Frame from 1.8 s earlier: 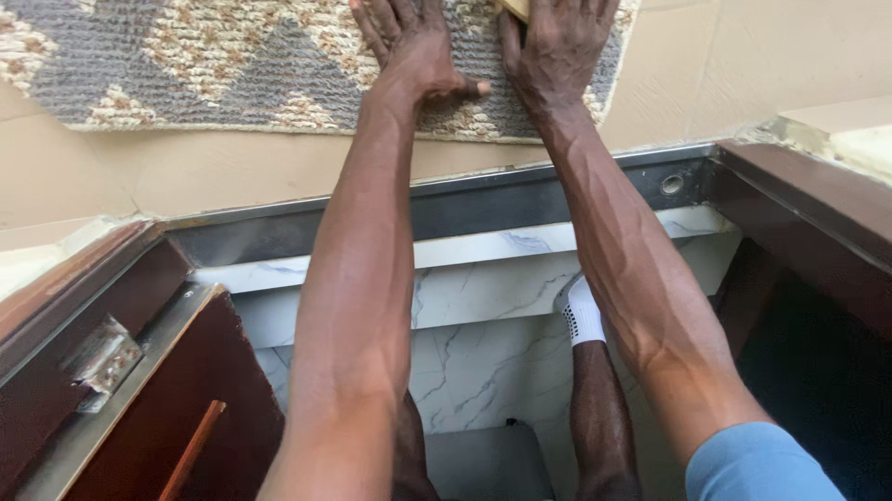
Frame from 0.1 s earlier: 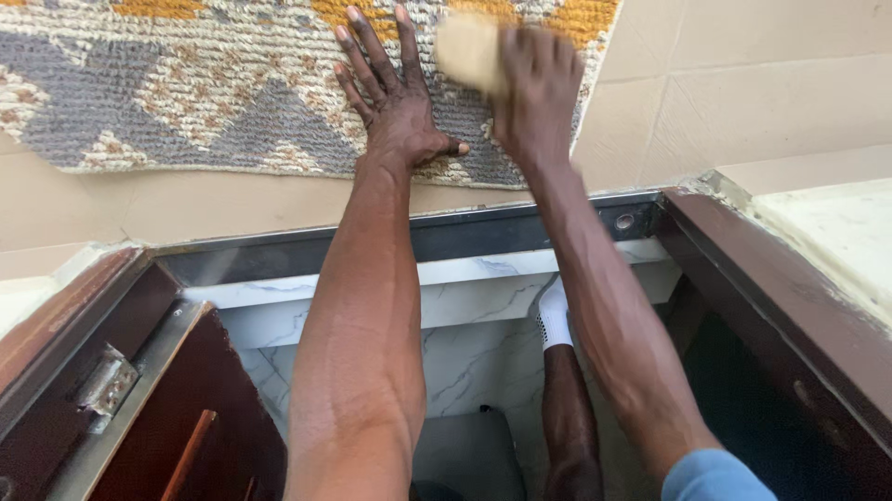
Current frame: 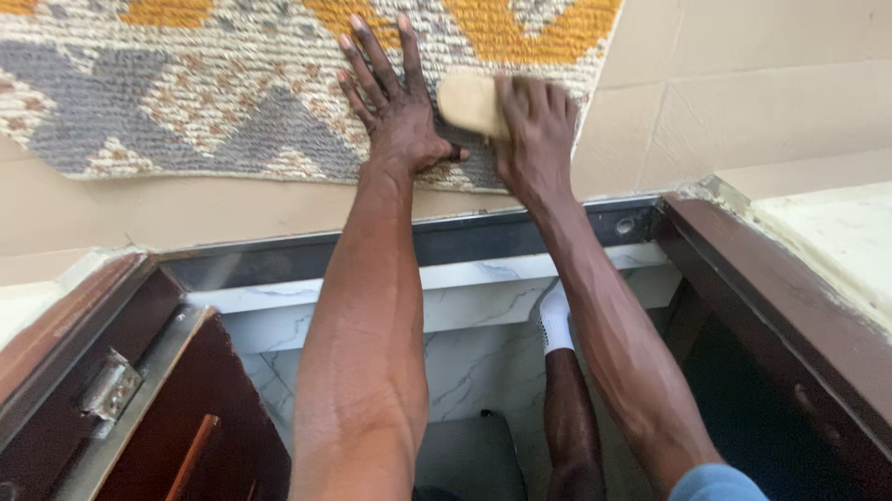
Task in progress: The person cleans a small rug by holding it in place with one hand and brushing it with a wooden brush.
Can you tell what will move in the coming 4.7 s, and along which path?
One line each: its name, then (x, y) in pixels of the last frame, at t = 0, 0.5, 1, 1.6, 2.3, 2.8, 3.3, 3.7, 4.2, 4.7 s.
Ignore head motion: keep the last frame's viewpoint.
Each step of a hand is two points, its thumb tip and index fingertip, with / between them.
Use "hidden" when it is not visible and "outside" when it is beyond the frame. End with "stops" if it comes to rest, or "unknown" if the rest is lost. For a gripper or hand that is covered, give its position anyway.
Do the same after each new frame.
wooden scrub brush: (488, 104) (499, 21) outside (548, 12) outside outside outside (556, 60) (544, 84) (555, 30)
grey, orange and cream patterned rug: (304, 84) (299, 77) (289, 71) (299, 71) (313, 53) (303, 38) (317, 44) (313, 27) (323, 31) (324, 55)
left hand: (469, 154)/(394, 24) (467, 152)/(394, 21) (467, 150)/(390, 18) (468, 151)/(392, 14) (505, 138)/(443, 3) (513, 138)/outside stops
right hand: (500, 127)/(504, 77) (505, 45)/(518, 1) outside (545, 34)/outside (539, 36)/outside (527, 23)/outside outside (552, 86)/(588, 27) (548, 98)/(571, 50) (554, 60)/(588, 13)

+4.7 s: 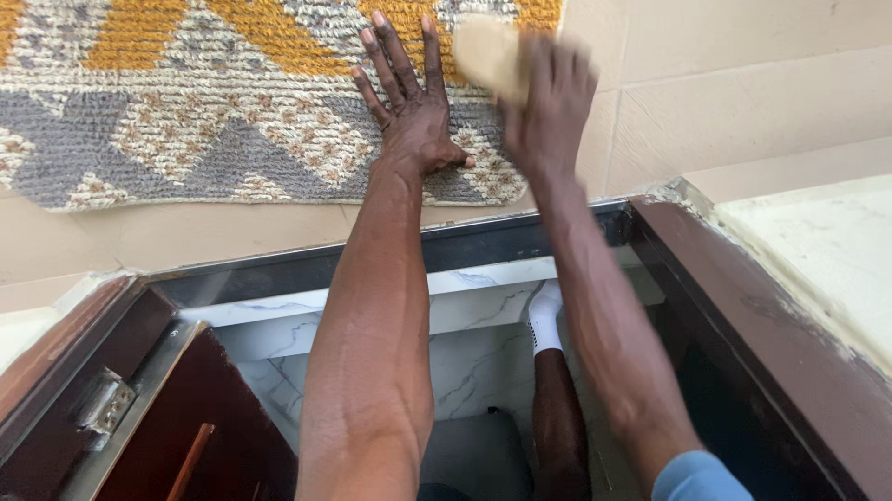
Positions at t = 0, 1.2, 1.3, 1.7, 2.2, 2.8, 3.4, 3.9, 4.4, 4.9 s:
wooden scrub brush: (502, 58) (486, 132) (485, 132) (486, 125) (456, 136) (457, 139) (453, 146) (444, 103) (449, 165) (459, 169)
grey, orange and cream patterned rug: (279, 95) (283, 130) (284, 130) (284, 144) (281, 146) (269, 141) (260, 114) (258, 115) (255, 126) (245, 137)
left hand: (476, 160)/(419, 25) (459, 154)/(422, 39) (457, 155)/(426, 50) (452, 186)/(388, 96) (447, 203)/(393, 101) (449, 204)/(393, 99) (449, 207)/(392, 96) (452, 201)/(396, 93) (457, 189)/(391, 95) (404, 201)/(324, 101)
right hand: (505, 86)/(531, 42) (491, 162)/(507, 116) (490, 161)/(507, 115) (485, 147)/(508, 106) (473, 156)/(480, 124) (471, 158)/(481, 122) (464, 163)/(477, 127) (449, 131)/(474, 83) (452, 192)/(472, 147) (457, 196)/(478, 156)

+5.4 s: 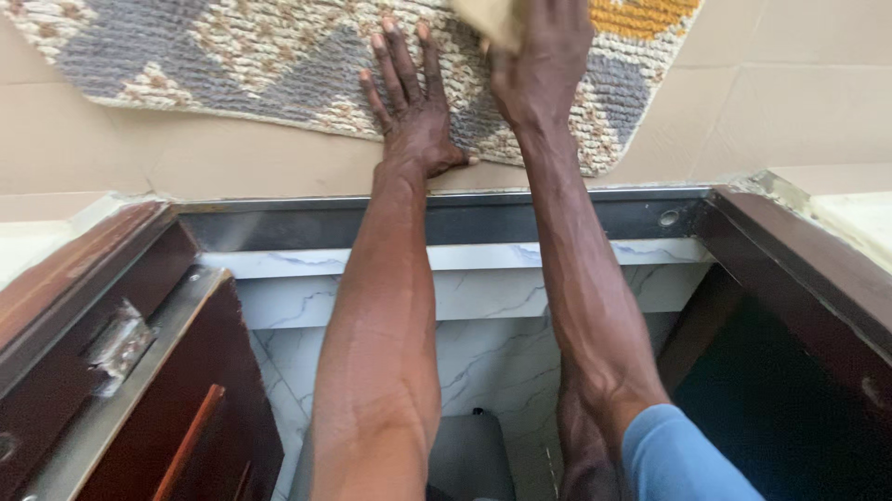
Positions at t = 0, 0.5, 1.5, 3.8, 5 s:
wooden scrub brush: (499, 17) (515, 72) (524, 66) outside outside
grey, orange and cream patterned rug: (348, 67) (355, 50) (363, 60) (407, 17) (401, 5)
left hand: (476, 162)/(415, 36) (474, 161)/(420, 32) (482, 154)/(418, 27) (447, 118)/outside (452, 117)/outside
right hand: (494, 43)/outside (507, 105)/(542, 55) (520, 97)/(541, 51) outside outside

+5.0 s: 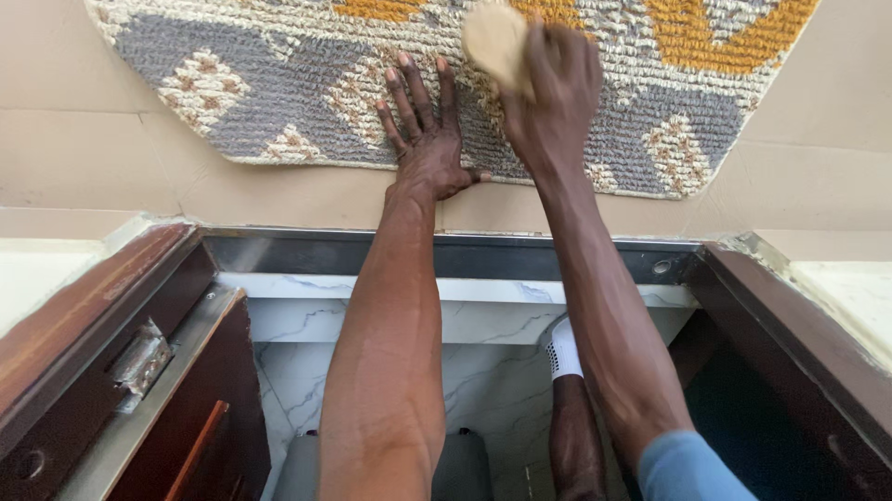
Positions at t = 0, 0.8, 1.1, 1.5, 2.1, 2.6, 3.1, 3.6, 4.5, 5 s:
wooden scrub brush: (507, 50) (511, 56) (508, 179) (522, 146) (557, 79) (562, 82) (558, 82) (574, 87) (592, 86) (589, 82)
grey, orange and cream patterned rug: (457, 81) (457, 94) (455, 79) (451, 94) (449, 103) (465, 109) (464, 105) (469, 109) (524, 112) (534, 100)
left hand: (493, 181)/(434, 63) (486, 180)/(435, 67) (482, 179)/(439, 60) (489, 187)/(434, 72) (488, 184)/(435, 68) (494, 175)/(444, 70) (434, 170)/(464, 130) (465, 184)/(468, 162) (493, 129)/(441, 68) (483, 187)/(467, 136)
right hand: (500, 78)/(529, 28) (506, 84)/(531, 39) (506, 197)/(525, 153) (526, 163)/(546, 121) (534, 108)/(580, 84) (541, 119)/(585, 87) (541, 126)/(583, 92) (564, 107)/(607, 83) (570, 109)/(621, 78) (572, 109)/(623, 76)

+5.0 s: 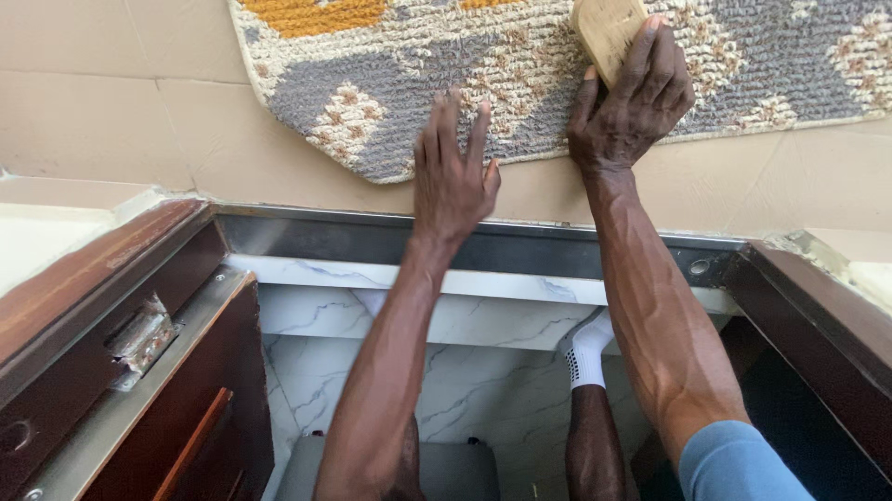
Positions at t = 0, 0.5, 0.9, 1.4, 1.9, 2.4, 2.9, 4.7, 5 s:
wooden scrub brush: (615, 38) (614, 32) (615, 24) (611, 16) outside outside outside outside outside
grey, orange and cream patterned rug: (557, 77) (557, 77) (557, 77) (557, 77) (550, 33) (557, 20) (570, 17) (564, 21) (559, 26)
left hand: (496, 162)/(477, 102) (360, 195)/(277, 214) (321, 214)/(226, 249) (532, 112)/(457, 13) (516, 137)/(459, 2) (520, 133)/outside (519, 131)/outside (512, 129)/outside (508, 128)/outside
right hand: (594, 72)/(654, 27) (601, 74)/(658, 23) (600, 72)/(656, 20) (597, 64)/(656, 11) (590, 43)/outside outside outside (546, 17)/outside outside

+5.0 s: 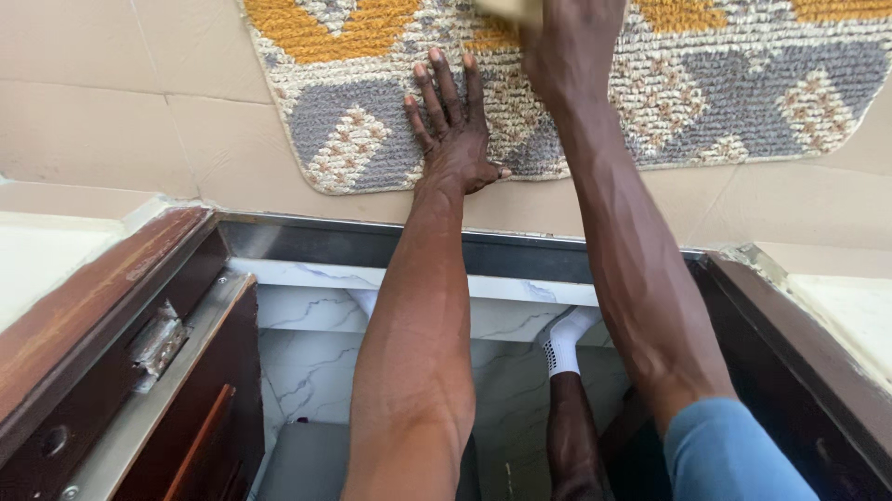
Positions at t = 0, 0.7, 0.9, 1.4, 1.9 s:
wooden scrub brush: (516, 10) (511, 7) (525, 89) (535, 13) (542, 5)
grey, orange and cream patterned rug: (551, 86) (549, 79) (565, 66) (554, 77) (547, 73)
right hand: (525, 22)/outside (528, 32)/outside (526, 127)/(545, 79) (524, 36)/outside (527, 36)/outside

